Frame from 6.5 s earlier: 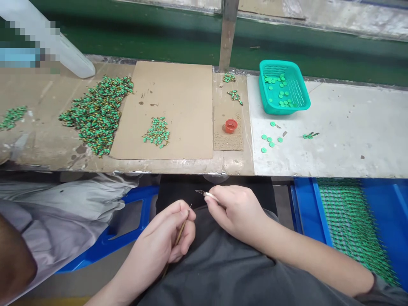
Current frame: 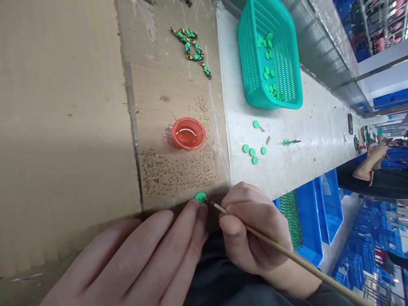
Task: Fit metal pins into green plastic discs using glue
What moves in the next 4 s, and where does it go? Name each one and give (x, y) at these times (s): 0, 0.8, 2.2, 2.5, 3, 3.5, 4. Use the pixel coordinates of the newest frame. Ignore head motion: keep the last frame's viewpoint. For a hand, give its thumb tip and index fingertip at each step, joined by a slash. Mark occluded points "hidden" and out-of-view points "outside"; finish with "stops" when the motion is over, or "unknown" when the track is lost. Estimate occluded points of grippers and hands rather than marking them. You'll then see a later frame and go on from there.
thin wooden glue applicator stick: (290, 254) (343, 246) (342, 263) (300, 266) (295, 258) (307, 256) (306, 232)
left hand: (181, 279)/(197, 233) (189, 253)/(200, 227) (193, 251)/(201, 225) (190, 256)/(197, 227) (189, 262)/(200, 230) (191, 260)/(201, 226) (193, 256)/(201, 226)
right hand: (222, 222)/(219, 222) (250, 214)/(248, 201) (241, 208)/(233, 213) (229, 222)/(220, 232) (223, 217)/(216, 228) (226, 215)/(221, 224) (215, 214)/(224, 222)

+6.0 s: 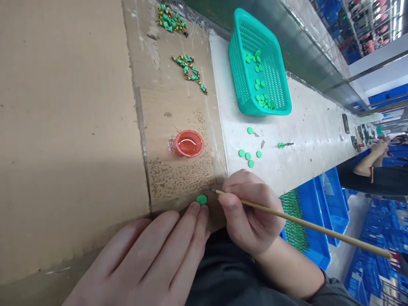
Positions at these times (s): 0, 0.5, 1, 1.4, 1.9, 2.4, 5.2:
thin wooden glue applicator stick: (298, 221) (286, 250) (272, 250) (272, 248) (290, 240) (287, 242) (249, 251)
green plastic disc: (201, 199) (202, 200) (202, 201) (202, 200) (202, 200) (203, 200) (220, 232)
left hand: (197, 247)/(204, 224) (192, 250)/(201, 229) (193, 250)/(200, 230) (194, 256)/(200, 233) (193, 254)/(203, 229) (192, 249)/(202, 229) unknown
right hand: (224, 198)/(224, 204) (231, 213)/(223, 218) (223, 221)/(216, 229) (223, 220)/(216, 225) (229, 210)/(220, 217) (226, 212)/(216, 215) (220, 231)/(218, 241)

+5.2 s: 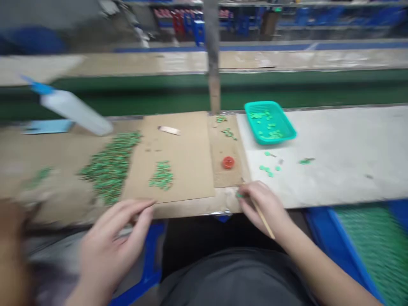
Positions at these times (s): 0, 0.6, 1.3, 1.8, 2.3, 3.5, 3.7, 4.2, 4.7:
thin wooden glue applicator stick: (259, 212) (260, 213) (279, 221) (280, 224) (257, 204) (270, 170) (271, 169) (266, 174) (253, 174)
green plastic disc: (240, 196) (239, 198) (246, 195) (251, 193) (246, 190) (239, 191) (239, 191) (239, 191) hidden
small green and gold pin piece: hidden (131, 141) (217, 200) (247, 221) (222, 198) (246, 188) (248, 187) (249, 189) hidden
right hand: (242, 199)/(239, 199) (239, 200)/(241, 198) (242, 208)/(244, 204) (240, 230)/(253, 218) (244, 194)/(244, 192) (263, 181)/(261, 182) (264, 181)/(262, 181) (261, 185)/(259, 189) (249, 186)/(249, 194)

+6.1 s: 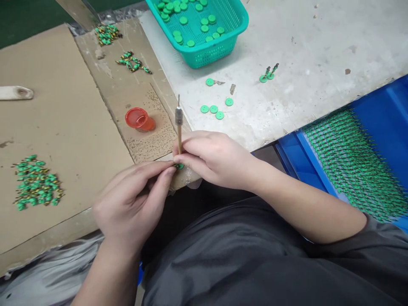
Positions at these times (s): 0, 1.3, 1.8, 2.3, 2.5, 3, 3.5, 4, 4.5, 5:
thin wooden glue applicator stick: (179, 131) (216, 139) (277, 153) (322, 144) (295, 161) (348, 195) (311, 180) (235, 121) (69, 18) (103, 69)
green plastic disc: (179, 166) (134, 231) (233, 94) (254, 80) stops
green plastic disc: (205, 109) (205, 109) (205, 109) (205, 109) (205, 109) (205, 109) (187, 137) (166, 169) (173, 169) (176, 170)
small green and gold pin piece: (177, 166) (115, 223) (231, 89) (256, 74) stops
right hand: (170, 157)/(178, 168) (194, 162)/(195, 170) (259, 163)/(252, 170) (301, 154)/(290, 161) (291, 167)/(287, 181) (334, 169)/(268, 149) (297, 162)/(252, 165) (185, 121)/(169, 123) (14, 62)/(107, 103) (77, 98)/(118, 121)

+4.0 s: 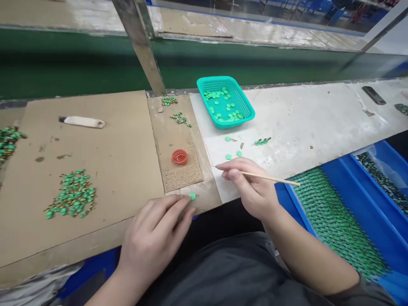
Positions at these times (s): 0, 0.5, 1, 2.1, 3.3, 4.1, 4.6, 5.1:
thin wooden glue applicator stick: (256, 175) (198, 127) (192, 138) (213, 164) (210, 207) (205, 172) (191, 139) (193, 141)
left hand: (187, 209)/(190, 199) (184, 219)/(194, 212) (184, 218)/(190, 211) (190, 223)/(190, 210) (188, 230)/(195, 216) (191, 223)/(193, 210) stops
right hand: (228, 170)/(218, 169) (167, 136)/(184, 152) (167, 146)/(180, 160) (185, 167)/(192, 177) (188, 198)/(189, 203) (188, 176)/(190, 182) (165, 150)/(178, 162) (167, 150)/(179, 162)

